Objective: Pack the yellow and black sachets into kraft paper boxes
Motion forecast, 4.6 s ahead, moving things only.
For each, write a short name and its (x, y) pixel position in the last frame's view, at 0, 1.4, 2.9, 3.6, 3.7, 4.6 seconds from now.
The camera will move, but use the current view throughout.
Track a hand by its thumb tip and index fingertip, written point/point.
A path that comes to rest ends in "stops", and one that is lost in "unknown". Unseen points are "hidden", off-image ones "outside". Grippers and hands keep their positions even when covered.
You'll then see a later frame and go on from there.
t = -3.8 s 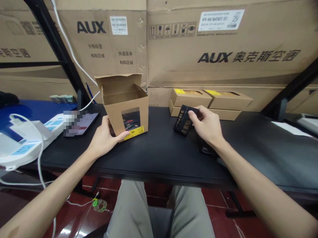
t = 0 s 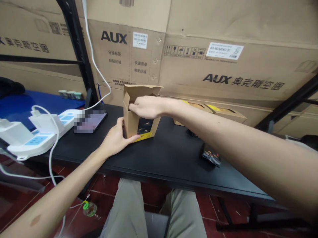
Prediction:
kraft paper box with window and yellow label: (142, 120) (139, 116) stops
black and gold sachet: (211, 156) (180, 132) (178, 144) (193, 125) (197, 124) (199, 123)

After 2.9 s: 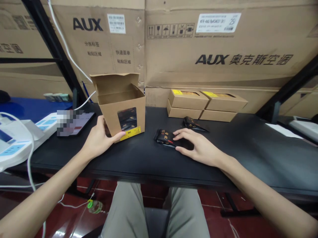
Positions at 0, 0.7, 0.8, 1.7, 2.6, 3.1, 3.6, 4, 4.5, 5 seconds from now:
black and gold sachet: (167, 138) (183, 115) (187, 114) (189, 113) (103, 83) (117, 97) hidden hidden hidden hidden
right hand: (177, 145)/(175, 139) (186, 120)/(185, 119) (194, 112)/(189, 116) (194, 114)/(196, 115) (125, 77)/(119, 77) (129, 89)/(127, 96) (125, 101)/(142, 98) (123, 110)/(136, 111) (177, 102)/(178, 104) (191, 126)/(192, 121)

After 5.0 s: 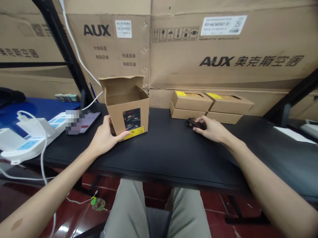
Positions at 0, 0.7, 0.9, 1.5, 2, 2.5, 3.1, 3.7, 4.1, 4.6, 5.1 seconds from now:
black and gold sachet: (196, 124) (170, 128) (180, 124) (170, 131) (201, 115) (196, 115) (185, 125) (199, 111) (190, 117) hidden (113, 99)
right hand: (195, 128)/(195, 122) (170, 132)/(172, 130) (180, 125)/(182, 124) (172, 134)/(172, 131) (202, 106)/(201, 112) (196, 120)/(196, 117) (190, 131)/(187, 127) (202, 118)/(202, 111) (196, 113)/(196, 114) (147, 60)/(157, 59) (101, 89)/(106, 80)

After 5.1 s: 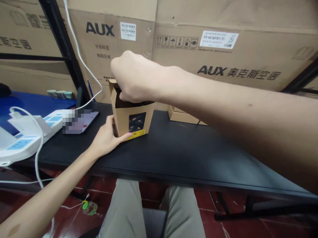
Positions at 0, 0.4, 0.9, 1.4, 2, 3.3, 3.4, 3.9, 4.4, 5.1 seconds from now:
kraft paper box with window and yellow label: (133, 117) (133, 118) (134, 115) (160, 118) (168, 120) (167, 122) (166, 122) (165, 119) (155, 115) (155, 123)
left hand: (131, 133)/(119, 120) (131, 133)/(119, 120) (133, 132)/(122, 115) (155, 106)/(149, 97) (159, 102)/(151, 93) (157, 100)/(161, 102) (156, 101)/(160, 103) (165, 112)/(155, 94) (152, 110)/(145, 102) (165, 127)/(154, 124)
right hand: (107, 89)/(114, 80) (111, 108)/(121, 107) (148, 92)/(148, 91) (180, 107)/(172, 102) (193, 104)/(193, 91) (190, 106)/(179, 106) (188, 105)/(179, 108) (172, 112)/(179, 96) (164, 117)/(167, 109) (167, 119)/(160, 118)

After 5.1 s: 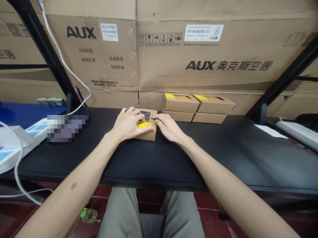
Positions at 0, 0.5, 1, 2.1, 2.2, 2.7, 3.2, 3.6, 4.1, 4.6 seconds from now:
kraft paper box with window and yellow label: (145, 124) (141, 119) (142, 125) (147, 110) stops
left hand: (153, 128)/(143, 125) (143, 116)/(135, 116) (143, 115)/(133, 121) (145, 125)/(142, 115) (145, 124)/(143, 115) (135, 123)/(132, 121) stops
right hand: (156, 119)/(150, 118) (149, 125)/(146, 119) (146, 128)/(147, 124) (153, 127)/(153, 124) (153, 127)/(153, 124) (159, 128)/(161, 128) (158, 129)/(161, 127) (154, 131)/(157, 127) (147, 132)/(153, 125) (186, 131)/(190, 125)

